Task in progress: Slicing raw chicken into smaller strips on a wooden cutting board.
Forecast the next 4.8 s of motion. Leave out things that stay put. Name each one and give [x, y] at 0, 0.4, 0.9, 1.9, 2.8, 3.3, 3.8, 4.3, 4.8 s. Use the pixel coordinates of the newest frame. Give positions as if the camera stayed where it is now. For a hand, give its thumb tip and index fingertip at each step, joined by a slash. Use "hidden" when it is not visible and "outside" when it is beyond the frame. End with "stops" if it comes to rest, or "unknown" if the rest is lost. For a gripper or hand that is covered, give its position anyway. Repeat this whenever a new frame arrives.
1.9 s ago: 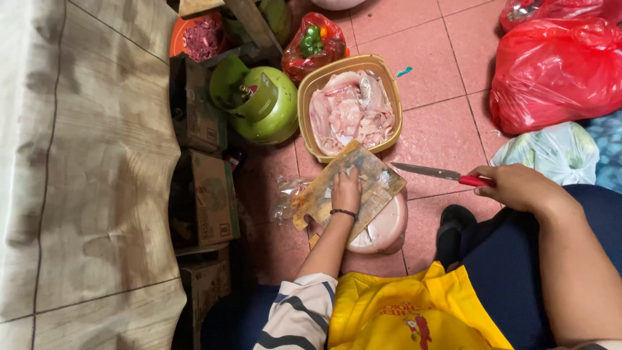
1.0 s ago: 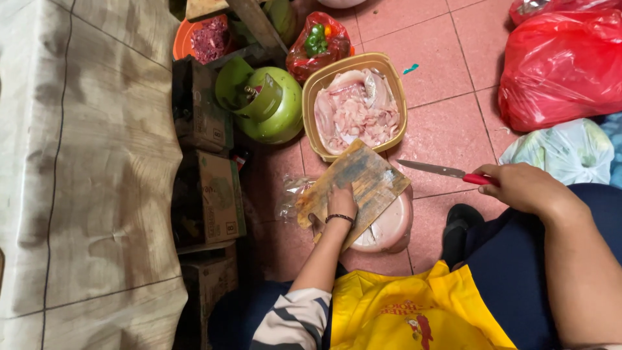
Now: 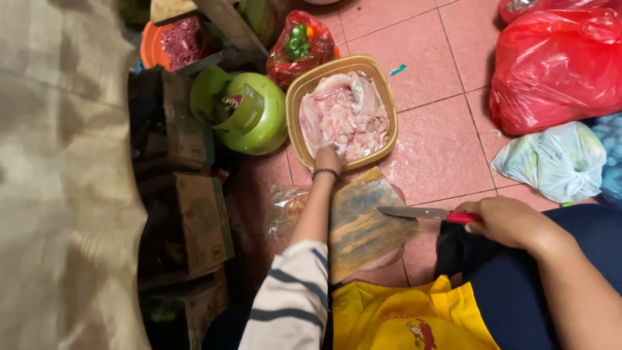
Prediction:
red-handled knife: [430, 214] [434, 231] [437, 225] [436, 228] [453, 213] [412, 214] [383, 216] [373, 222] [365, 234]
large raw chicken fillet: hidden hidden hidden hidden [345, 137] [371, 209] [359, 211] stops
left hand: [343, 155]/[337, 150] [344, 114]/[314, 106] [349, 137]/[348, 125] [354, 138]/[350, 141] [333, 140]/[329, 133] [357, 216]/[342, 207] [346, 225]/[331, 208] [350, 210]/[337, 202] [346, 213]/[340, 207]
right hand: [476, 230]/[466, 219] [476, 249]/[469, 237] [477, 245]/[471, 235] [477, 247]/[473, 238] [480, 228]/[475, 219] [442, 241]/[450, 236] [406, 260]/[409, 252] [393, 264]/[398, 258] [390, 271]/[390, 254]

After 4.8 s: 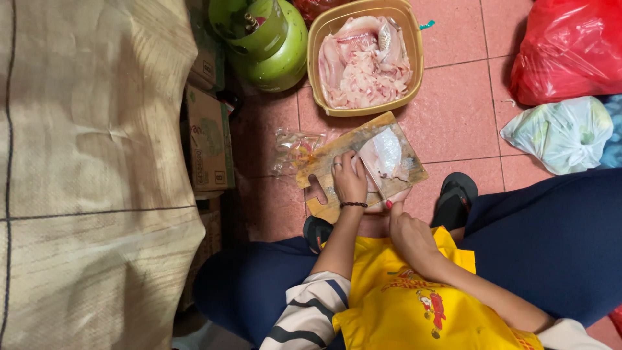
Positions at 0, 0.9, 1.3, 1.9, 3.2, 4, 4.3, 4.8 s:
red-handled knife: [377, 185] [377, 176] [373, 166] [378, 164] [372, 162] [413, 159] [405, 166] [404, 165]
large raw chicken fillet: [379, 157] [380, 152] [381, 150] [381, 154] [381, 151] [384, 146] [379, 143] [367, 151]
left hand: [361, 161]/[356, 154] [361, 159]/[358, 148] [362, 159]/[359, 149] [363, 160]/[359, 153] [367, 163]/[357, 153] [349, 154]/[334, 141] [377, 154]/[357, 132] [382, 146]/[358, 137]
right hand: [400, 221]/[400, 206] [401, 214]/[403, 202] [396, 202]/[397, 194] [392, 193]/[402, 193] [388, 192]/[395, 192] [426, 198]/[435, 196] [421, 201]/[429, 200] [419, 202]/[426, 197]

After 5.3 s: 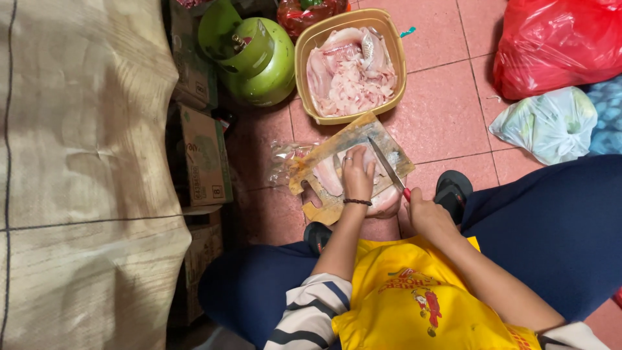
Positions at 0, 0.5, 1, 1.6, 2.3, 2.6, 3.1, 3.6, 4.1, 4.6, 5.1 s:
red-handled knife: [391, 171] [380, 174] [381, 171] [376, 148] [389, 170] [382, 162] [385, 174] [380, 173] [386, 169] [383, 161] [384, 151]
right hand: [406, 204]/[416, 203] [403, 211]/[403, 199] [405, 208]/[405, 194] [390, 180]/[397, 176] [413, 203]/[417, 198] [401, 198]/[405, 195] [403, 205]/[408, 204] [402, 209]/[405, 200] [414, 204]/[414, 188] [418, 189]/[414, 173] [408, 175]/[411, 166]

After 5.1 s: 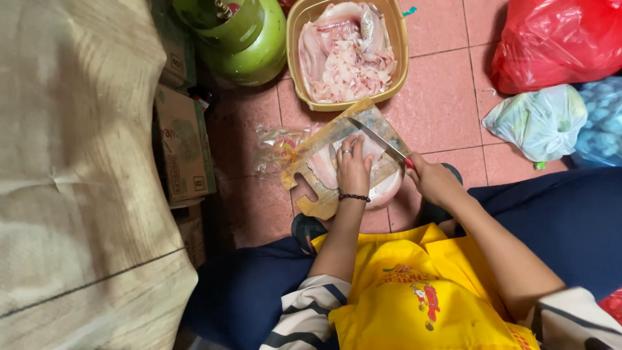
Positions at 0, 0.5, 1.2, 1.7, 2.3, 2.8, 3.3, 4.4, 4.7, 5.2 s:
red-handled knife: [384, 144] [379, 146] [385, 155] [377, 154] [386, 157] [384, 161] [375, 153] [385, 151] [414, 142] [413, 145]
thin strip of chicken trimming: [386, 147] [386, 147] [386, 147] [386, 147] [386, 147] [386, 147] [386, 147] [383, 145] [382, 144] [261, 157]
left hand: [372, 159]/[362, 138] [371, 159]/[363, 137] [370, 147]/[359, 136] [369, 149]/[358, 139] [368, 155]/[360, 144] [371, 157]/[360, 143] [366, 157]/[360, 144] [365, 155]/[355, 139] [380, 145]/[381, 144] [264, 144]/[262, 137]
right hand: [408, 172]/[411, 161] [403, 177]/[409, 171] [407, 185]/[415, 183] [406, 183]/[407, 183] [405, 184]/[408, 180] [407, 191]/[412, 187] [402, 188]/[404, 185] [402, 185]/[405, 182] [425, 177]/[430, 174] [426, 177]/[436, 175]

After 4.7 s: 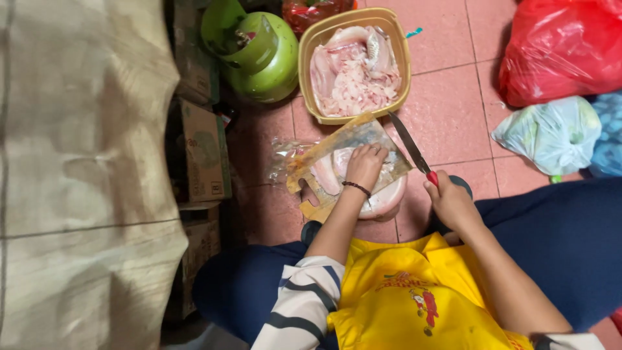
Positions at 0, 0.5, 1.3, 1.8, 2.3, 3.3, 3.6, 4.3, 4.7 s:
red-handled knife: [415, 153] [416, 156] [408, 158] [411, 157] [387, 168] [372, 157] [378, 166] [375, 164] [378, 173]
thin strip of chicken trimming: [381, 154] [278, 167] hidden hidden hidden hidden hidden hidden hidden
left hand: [384, 157]/[385, 155] [279, 158]/[277, 152] [281, 157]/[277, 147] [355, 168]/[359, 155] [356, 164]/[348, 156] [367, 161]/[359, 145] [367, 158]/[358, 145] [364, 158]/[357, 146] [362, 158]/[354, 145]
right hand: [426, 185]/[432, 183] [429, 186]/[440, 185] [420, 184]/[430, 185] [425, 184]/[431, 183] [409, 192]/[411, 189] [392, 184]/[395, 183] [396, 197]/[401, 198] [395, 189]/[401, 194] [400, 206]/[405, 203]

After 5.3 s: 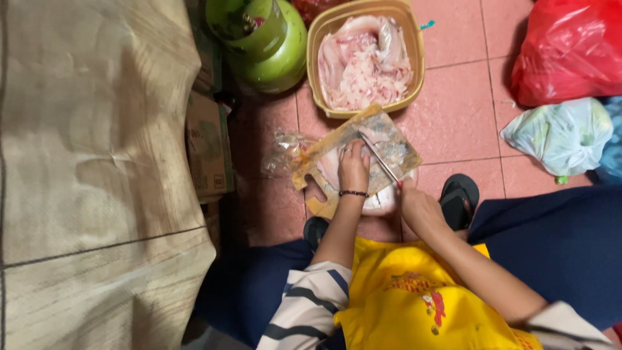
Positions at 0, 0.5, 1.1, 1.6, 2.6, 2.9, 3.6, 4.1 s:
red-handled knife: [383, 163] [391, 176] [367, 149] [388, 173] [384, 172] [375, 165] [391, 171] [393, 170]
left hand: [369, 158]/[364, 144] [368, 157]/[358, 142] [366, 157]/[360, 143] [361, 159]/[357, 146] [359, 155]/[354, 146] [361, 154]/[356, 145] [362, 162]/[357, 154] [370, 164]/[365, 155]
right hand: [402, 188]/[406, 192] [417, 214]/[421, 210] [386, 177]/[390, 176] [408, 204]/[415, 204] [404, 205]/[412, 204] [393, 188]/[399, 194] [407, 202]/[414, 201] [410, 201]/[417, 203]

